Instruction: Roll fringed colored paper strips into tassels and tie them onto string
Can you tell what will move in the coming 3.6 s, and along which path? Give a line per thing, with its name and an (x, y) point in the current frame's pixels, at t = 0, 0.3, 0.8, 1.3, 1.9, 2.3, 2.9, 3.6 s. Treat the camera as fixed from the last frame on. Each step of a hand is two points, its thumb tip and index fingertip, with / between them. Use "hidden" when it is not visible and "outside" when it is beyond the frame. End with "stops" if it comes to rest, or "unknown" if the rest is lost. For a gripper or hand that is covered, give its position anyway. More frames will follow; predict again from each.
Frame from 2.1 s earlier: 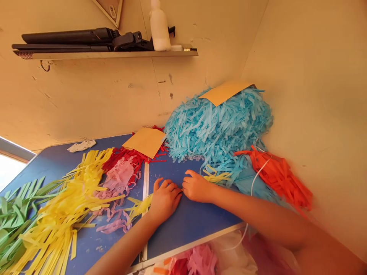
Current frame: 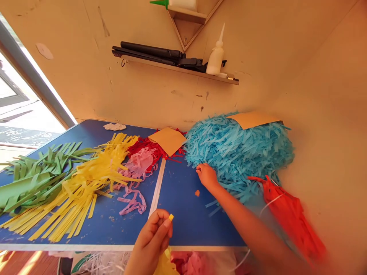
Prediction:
yellow fringed paper strip: (168, 233) (189, 230) (212, 256) (210, 259) (209, 258) (207, 261) (212, 267) (211, 267)
left hand: (172, 219)/(171, 226) (187, 228)/(187, 233) (207, 256)/(212, 267) (204, 261)/(208, 269) (204, 260)/(208, 268) (204, 261)/(207, 273) (211, 264)/(213, 274) (214, 269)/(212, 270)
right hand: (198, 171)/(196, 173) (195, 229)/(195, 230) (216, 254)/(216, 257) (213, 263)/(216, 266) (214, 261)/(214, 265) (214, 262)/(216, 266) (218, 264)/(218, 262) (219, 261)/(218, 268)

